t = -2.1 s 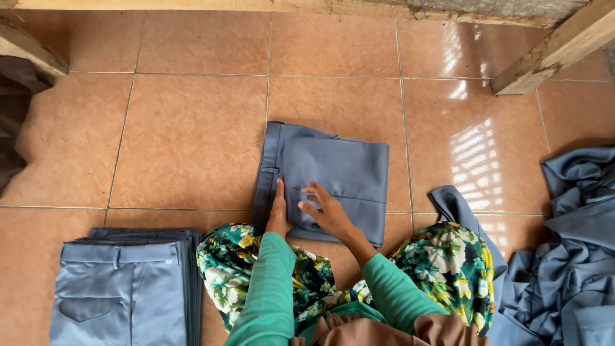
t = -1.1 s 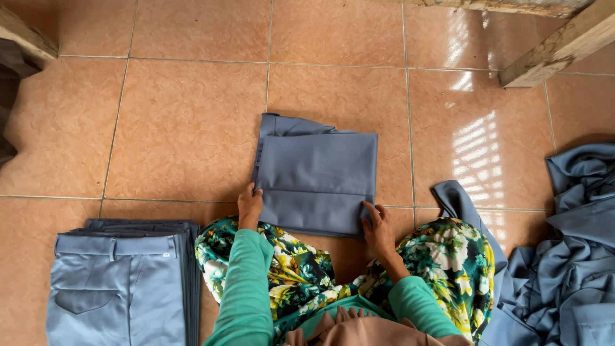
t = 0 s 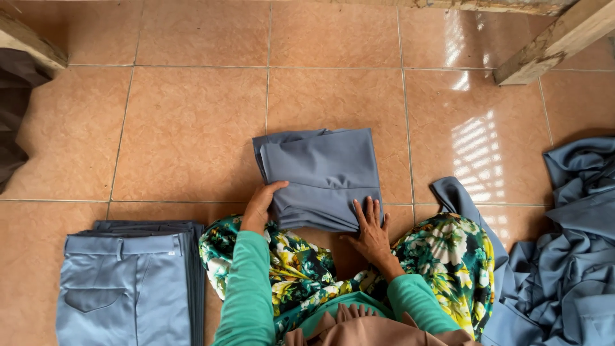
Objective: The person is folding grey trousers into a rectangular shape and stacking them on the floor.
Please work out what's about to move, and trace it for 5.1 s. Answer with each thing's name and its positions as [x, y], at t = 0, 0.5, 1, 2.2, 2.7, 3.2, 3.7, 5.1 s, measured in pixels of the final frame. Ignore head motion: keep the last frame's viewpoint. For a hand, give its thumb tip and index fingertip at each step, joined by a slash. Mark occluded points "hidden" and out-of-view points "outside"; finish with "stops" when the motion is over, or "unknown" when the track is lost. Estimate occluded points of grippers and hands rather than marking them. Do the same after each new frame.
grey trousers: [320, 180] [295, 193] [335, 167] [330, 166] [329, 168] [332, 173] [335, 174] [327, 166]
left hand: [292, 182]/[272, 182] [288, 171]/[273, 168] [306, 201]/[300, 189] [282, 163]/[271, 154] [296, 206]/[289, 210] [297, 218]/[280, 213] [302, 235]/[283, 215] [334, 212]/[324, 220]
right hand: [341, 238]/[355, 200] [345, 226]/[346, 235] [369, 210]/[377, 206] [315, 233]/[305, 223] [379, 204]/[378, 196] [398, 221]/[400, 219] [396, 216]/[401, 216] [362, 233]/[367, 233]

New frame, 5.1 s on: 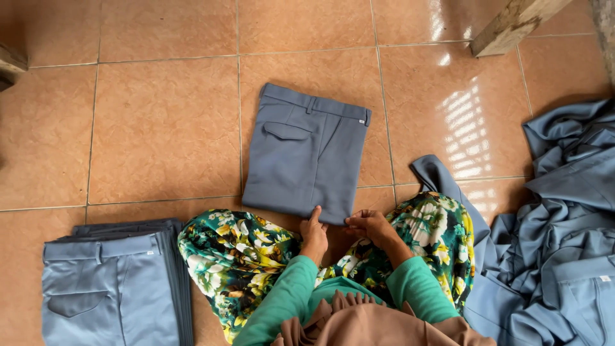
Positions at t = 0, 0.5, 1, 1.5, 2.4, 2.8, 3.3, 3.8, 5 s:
grey trousers: [307, 156] [308, 170] [313, 174] [163, 236] [109, 332] [113, 329] [91, 338] stops
left hand: [319, 202]/[310, 210] [312, 215]/[295, 215] [292, 208]/[279, 201] [141, 298]/[129, 301] outside outside [138, 294]/[105, 295] [170, 233]/[145, 225] [346, 174]/[337, 158]
right hand: [346, 221]/[352, 220] [360, 160]/[367, 162] [365, 140]/[368, 138] [218, 166]/[210, 150] [172, 275]/[169, 264] [177, 269]/[178, 261] [151, 265]/[137, 245] [185, 224]/[180, 199] [359, 173]/[372, 157]

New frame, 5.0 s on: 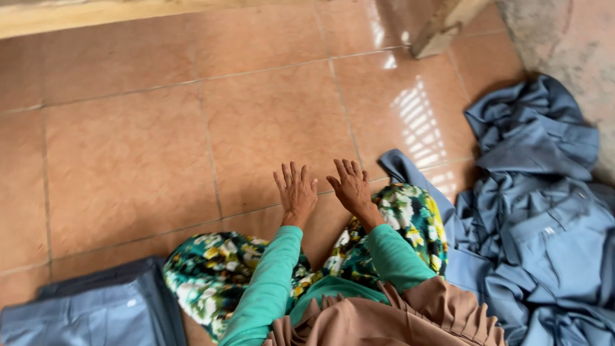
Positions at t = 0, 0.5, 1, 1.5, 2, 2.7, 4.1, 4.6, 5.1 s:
grey trousers: [562, 248] [562, 248] [555, 243] [490, 215] [524, 208] [521, 171] [385, 174] [345, 165] [289, 182]
left hand: [316, 181]/[304, 167] [451, 190]/[449, 172] [507, 227]/[490, 217] [414, 170]/[406, 153] [448, 162]/[442, 147] [402, 111]/[400, 112] [246, 136]/[233, 135] [206, 186]/[192, 185] [129, 231]/[107, 243]
right hand: [327, 178]/[336, 161] [459, 189]/[477, 177] [499, 234]/[525, 220] [445, 196]/[448, 183] [586, 208]/[611, 190] [482, 117]/[475, 119] [355, 191]/[358, 188] [324, 192]/[325, 190] [244, 211]/[245, 214]

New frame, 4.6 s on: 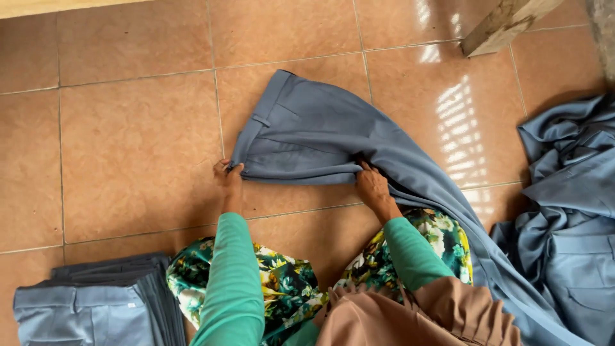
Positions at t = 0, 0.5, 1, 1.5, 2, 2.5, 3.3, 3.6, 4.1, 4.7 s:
grey trousers: [389, 159] [332, 170] [332, 172] [274, 165] [270, 172] [265, 173] [222, 165] stops
left hand: [240, 162]/[226, 158] [164, 200]/[142, 208] [257, 193]/[260, 202] [154, 205]/[158, 218] [272, 200]/[285, 211] [280, 186]/[294, 185] [179, 207]/[190, 216] [234, 208]/[221, 195] [238, 214]/[240, 200] [228, 210]/[230, 201]
right hand: [362, 184]/[362, 182] [282, 197]/[282, 200] [318, 210]/[320, 213] [340, 211]/[339, 212] [327, 209]/[329, 212] [368, 200]/[363, 199] [381, 211]/[370, 203] [364, 181]/[364, 173] [351, 184]/[361, 177] [351, 187]/[359, 190]

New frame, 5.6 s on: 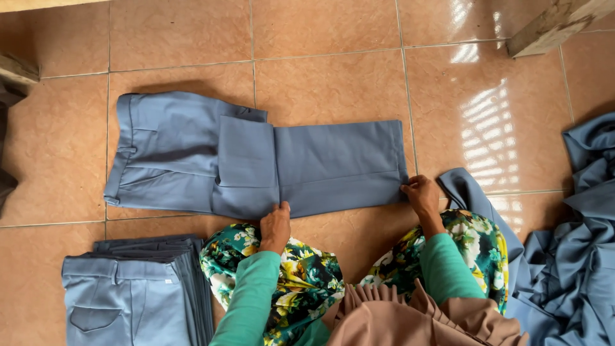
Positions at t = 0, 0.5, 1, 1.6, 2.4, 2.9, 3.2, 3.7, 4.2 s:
grey trousers: [259, 163] [258, 161] [258, 161] [258, 161] [257, 165] [280, 175] [319, 176] [286, 173] [278, 169]
left hand: [284, 215]/[284, 211] [344, 167]/[344, 150] [315, 163]/[304, 144] [328, 168]/[317, 149] [298, 189]/[284, 175] [334, 196]/[324, 183] [400, 208]/[391, 191] [365, 176]/[366, 176] [297, 183]/[295, 189]
right hand: [401, 189]/[409, 183] [347, 164]/[348, 145] [367, 153]/[376, 134] [355, 159]/[362, 140] [385, 180]/[404, 177] [443, 169]/[440, 167] [511, 180]/[500, 174] [394, 170]/[402, 156] [365, 182]/[366, 171]

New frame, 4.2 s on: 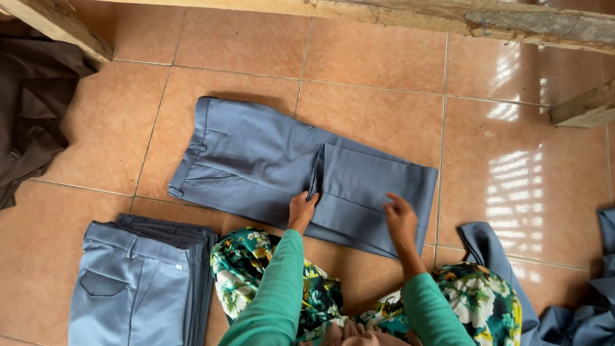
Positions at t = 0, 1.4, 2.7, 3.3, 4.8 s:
grey trousers: [303, 177] [310, 182] [310, 182] [310, 183] [371, 200]
left hand: [318, 193]/[315, 199] [323, 205]/[312, 188] [360, 189]/[354, 168] [337, 217]/[329, 197] [309, 186]/[320, 192]
right hand: [386, 207]/[389, 196] [438, 204]/[453, 200] [401, 189]/[416, 171] [430, 222]/[452, 206] [343, 233]/[349, 203]

